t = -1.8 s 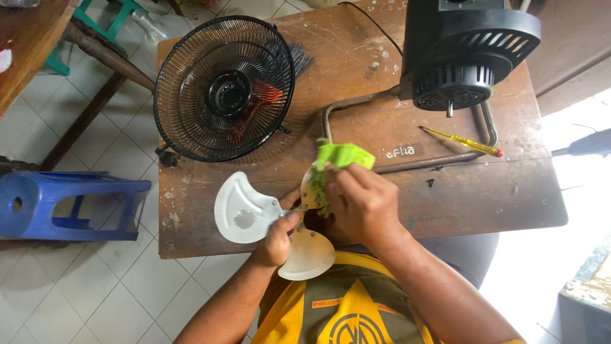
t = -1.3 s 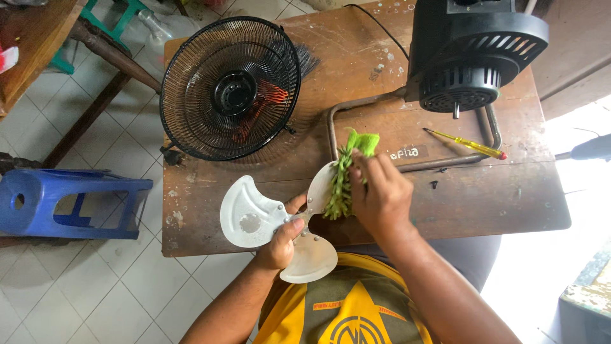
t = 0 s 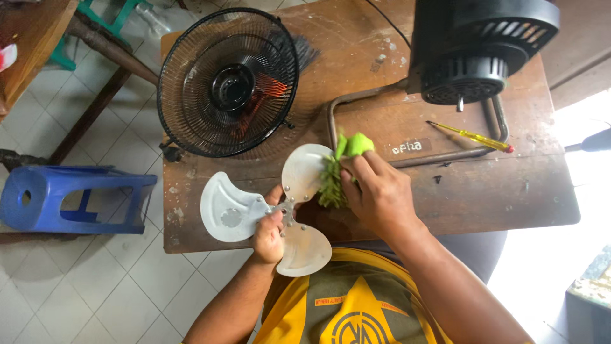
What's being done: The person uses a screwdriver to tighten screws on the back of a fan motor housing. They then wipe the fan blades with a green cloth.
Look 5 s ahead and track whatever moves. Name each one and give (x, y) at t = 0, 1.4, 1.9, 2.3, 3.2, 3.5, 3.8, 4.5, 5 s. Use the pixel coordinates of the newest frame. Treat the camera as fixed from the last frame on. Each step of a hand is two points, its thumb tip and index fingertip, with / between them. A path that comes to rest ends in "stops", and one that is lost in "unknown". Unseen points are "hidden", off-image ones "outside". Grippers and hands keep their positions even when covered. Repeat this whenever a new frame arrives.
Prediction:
white three-blade fan propeller: (285, 212) (306, 180) (309, 176) (302, 176) (310, 186) (305, 185) (304, 179) (302, 181) (295, 177)
green microfiber cloth: (340, 166) (327, 154) (319, 164) (328, 157) (342, 157) (332, 159) (326, 163) stops
left hand: (276, 215)/(293, 183) (288, 166)/(312, 161) (288, 161)/(317, 160) (281, 159)/(312, 157) (297, 173)/(328, 168) (292, 168)/(323, 163) (286, 166)/(316, 160) (282, 166)/(313, 159) (271, 161)/(302, 155)
right hand: (343, 173)/(344, 164) (319, 166)/(317, 162) (318, 182)/(316, 173) (336, 163)/(332, 161) (350, 153)/(352, 151) (334, 167)/(334, 162) (322, 172)/(326, 171) (321, 178)/(322, 171) (330, 176)/(325, 166)

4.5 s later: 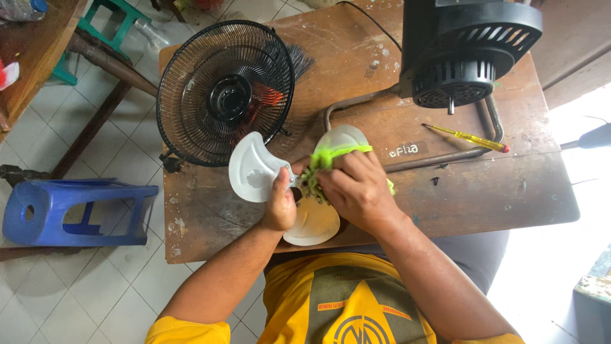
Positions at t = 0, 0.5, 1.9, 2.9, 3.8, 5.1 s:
white three-blade fan propeller: (304, 183) (296, 179) (308, 186) (306, 174) (280, 156) (278, 153)
green microfiber cloth: (328, 165) (331, 167) (348, 157) (343, 139) (303, 120) (311, 117)
left hand: (283, 168)/(314, 160) (271, 164)/(303, 157) (301, 186)/(322, 169) (297, 179)/(313, 162) (269, 156)/(283, 128) (264, 156)/(281, 122)
right hand: (323, 179)/(323, 173) (331, 177)/(326, 167) (349, 159)/(346, 149) (345, 142)/(353, 119) (318, 138)/(315, 125) (325, 125)/(318, 117)

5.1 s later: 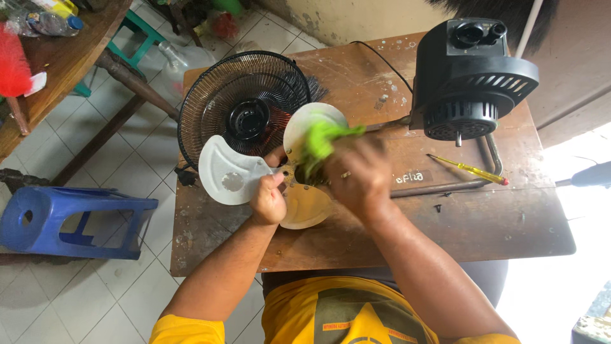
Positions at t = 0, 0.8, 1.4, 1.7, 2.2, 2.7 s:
white three-blade fan propeller: (288, 175) (304, 180) (290, 181) (295, 182) (304, 173) (285, 170)
green microfiber cloth: (323, 145) (342, 147) (337, 148) (337, 149) (315, 157) (360, 142)
left hand: (276, 177)/(292, 147) (297, 182)/(318, 160) (283, 183)/(308, 156) (291, 185)/(317, 160) (302, 185)/(314, 166) (276, 172)/(295, 146)
right hand: (334, 153)/(330, 146) (352, 148)/(358, 135) (348, 150)/(353, 138) (346, 153)/(351, 143) (320, 171)/(321, 163) (375, 133)/(375, 123)

